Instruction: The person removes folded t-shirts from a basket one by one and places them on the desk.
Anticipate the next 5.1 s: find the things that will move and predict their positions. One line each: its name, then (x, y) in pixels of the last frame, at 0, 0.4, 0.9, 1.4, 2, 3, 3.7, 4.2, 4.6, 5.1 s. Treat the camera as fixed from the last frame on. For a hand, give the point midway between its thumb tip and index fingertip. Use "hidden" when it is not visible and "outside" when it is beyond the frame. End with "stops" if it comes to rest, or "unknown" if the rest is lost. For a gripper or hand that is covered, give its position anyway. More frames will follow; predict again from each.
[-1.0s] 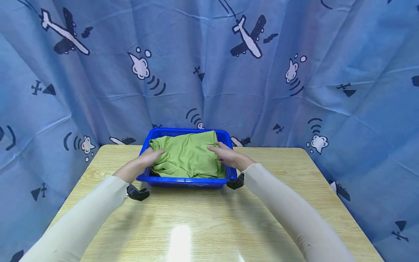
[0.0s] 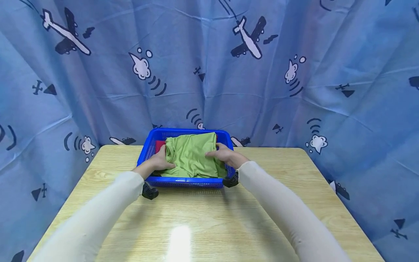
light green t-shirt: (191, 155) (191, 155) (191, 154) (195, 153) (204, 151) (216, 149) (237, 148) (257, 146) (272, 149) (277, 157)
left hand: (177, 154) (175, 149) (172, 143) (173, 134) (179, 130) (189, 131) (209, 129) (228, 131) (243, 136) (254, 142)
right hand: (217, 149) (216, 149) (217, 141) (224, 132) (237, 130) (247, 127) (268, 125) (285, 124) (297, 129) (301, 142)

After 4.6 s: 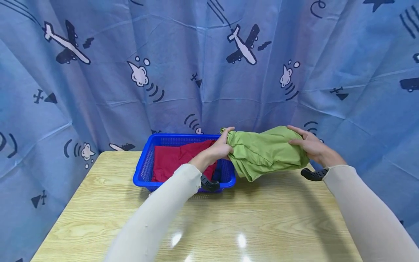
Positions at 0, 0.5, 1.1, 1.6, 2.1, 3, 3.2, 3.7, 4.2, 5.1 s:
light green t-shirt: (266, 152) (272, 159) (267, 172) (263, 168) stops
left hand: (240, 140) (250, 146) (248, 145) (242, 146) (225, 149) (187, 151) (180, 152) (172, 155) stops
right hand: (293, 132) (297, 145) (291, 160) (285, 152) (263, 147) (221, 148) (216, 149) stops

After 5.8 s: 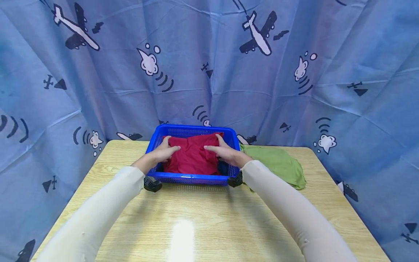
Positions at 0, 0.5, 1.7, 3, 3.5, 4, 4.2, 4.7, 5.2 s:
red t-shirt: (192, 154) (192, 154) (192, 155) (193, 155) (192, 155) (194, 155) (196, 153) (200, 146) (206, 143)
left hand: (182, 142) (182, 145) (177, 145) (187, 155) (188, 151) (188, 147) (188, 142) (190, 133) (195, 131)
right hand: (218, 141) (216, 144) (222, 147) (213, 152) (210, 150) (217, 147) (219, 141) (225, 133) (232, 128)

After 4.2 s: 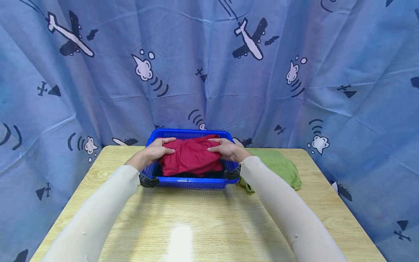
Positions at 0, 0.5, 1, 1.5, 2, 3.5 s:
red t-shirt: (191, 156) (194, 149) (200, 145) (209, 144) (221, 143) (278, 161)
left hand: (183, 145) (185, 137) (190, 134) (197, 133) (207, 133) (258, 151)
right hand: (214, 144) (220, 135) (226, 131) (236, 128) (247, 126) (304, 143)

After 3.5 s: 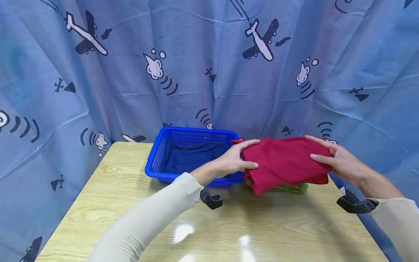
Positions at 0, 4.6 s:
red t-shirt: (286, 163) (335, 219)
left hand: (266, 153) (297, 196)
right hand: (313, 146) (352, 197)

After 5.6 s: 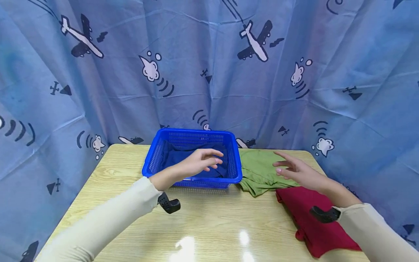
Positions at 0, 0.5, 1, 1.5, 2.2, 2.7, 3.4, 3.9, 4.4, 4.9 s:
left hand: (228, 158) (201, 151) (191, 144) unknown
right hand: (282, 160) (253, 151) (229, 140) (221, 144) (220, 148) (221, 147) (222, 151) (218, 152) (218, 152) (211, 154)

